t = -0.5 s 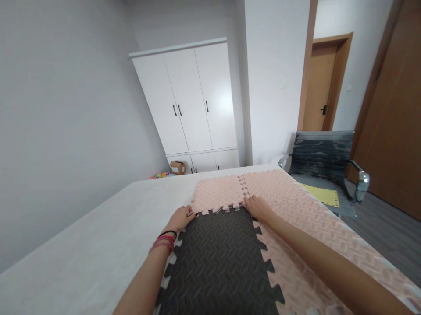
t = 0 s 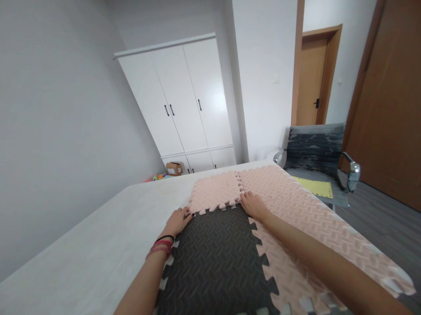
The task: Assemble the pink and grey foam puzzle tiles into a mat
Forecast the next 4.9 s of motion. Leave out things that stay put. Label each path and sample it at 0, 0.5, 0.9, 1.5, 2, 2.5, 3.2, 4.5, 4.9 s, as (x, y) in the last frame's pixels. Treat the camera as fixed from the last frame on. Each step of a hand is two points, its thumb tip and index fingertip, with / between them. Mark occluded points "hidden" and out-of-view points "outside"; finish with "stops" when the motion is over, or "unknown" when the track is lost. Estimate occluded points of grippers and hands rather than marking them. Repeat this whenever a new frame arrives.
dark grey foam puzzle tile: (217, 250) (217, 250) (218, 247) (219, 246) (220, 243) (220, 243) (215, 239) stops
pink foam puzzle tile: (316, 239) (316, 239) (316, 239) (316, 239) (316, 239) (316, 239) (308, 240) (293, 238) (296, 234)
left hand: (193, 215)/(190, 211) (196, 215)/(192, 211) (221, 218)/(217, 206) (229, 220)/(222, 205) (231, 222)/(228, 204) (239, 223)/(234, 205) (223, 212)/(217, 202) (200, 201)/(196, 199) (214, 193)/(211, 187)
right hand: (241, 201)/(243, 200) (242, 203)/(241, 200) (242, 202)/(241, 201) (242, 207)/(243, 208) (245, 208)/(243, 208) (249, 202)/(247, 197) (265, 199)/(259, 190) (297, 192)/(292, 186) (294, 191)/(292, 186)

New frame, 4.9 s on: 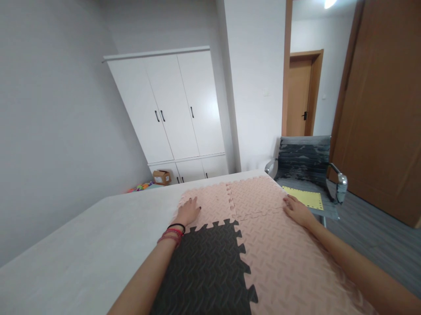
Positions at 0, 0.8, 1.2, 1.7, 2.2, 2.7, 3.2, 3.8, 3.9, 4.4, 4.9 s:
pink foam puzzle tile: (289, 255) (277, 238) stops
left hand: (201, 209)/(197, 202) (226, 206)/(223, 198) (231, 210)/(230, 201) (232, 213)/(232, 204) (232, 209)/(230, 201) (230, 204)/(228, 195) (231, 199)/(228, 193) (232, 190)/(229, 185) (232, 190)/(229, 185) (225, 188)/(222, 183) (184, 205)/(180, 202)
right hand: (286, 207)/(284, 200) (286, 205)/(280, 199) (285, 205)/(280, 199) (285, 205)/(281, 196) (284, 205)/(281, 192) stops

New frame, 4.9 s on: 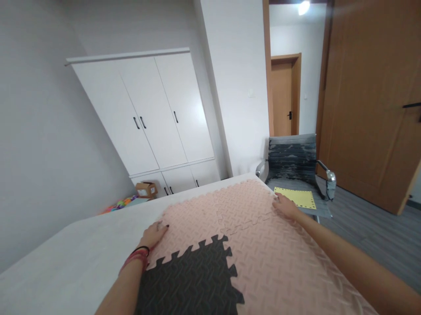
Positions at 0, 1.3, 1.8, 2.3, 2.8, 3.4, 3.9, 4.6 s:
left hand: (167, 225)/(162, 222) (220, 205)/(219, 202) (219, 199)/(217, 194) (215, 217)/(222, 214) (212, 229)/(222, 221) (203, 260)/(199, 243) (174, 272)/(163, 260) (212, 265)/(210, 248)

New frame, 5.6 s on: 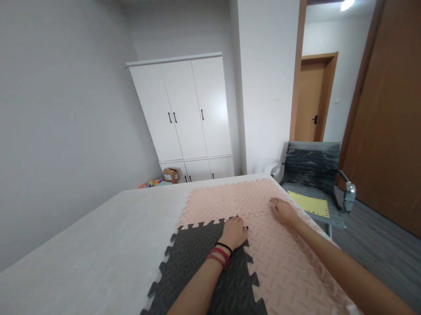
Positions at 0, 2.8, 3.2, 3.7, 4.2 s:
dark grey foam puzzle tile: (209, 261) hidden (212, 267) (198, 274) (211, 269)
pink foam puzzle tile: (260, 195) hidden (248, 192) (209, 190) (230, 186)
pink foam puzzle tile: (294, 254) hidden (280, 232) (212, 241) (258, 236)

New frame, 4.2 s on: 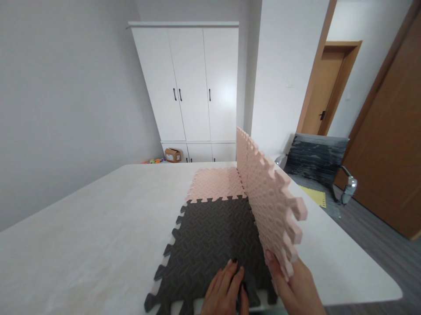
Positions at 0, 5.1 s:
dark grey foam puzzle tile: (214, 240) (182, 272)
pink foam puzzle tile: (272, 210) (223, 246)
left hand: (235, 286)/(243, 269) (238, 302)/(235, 286)

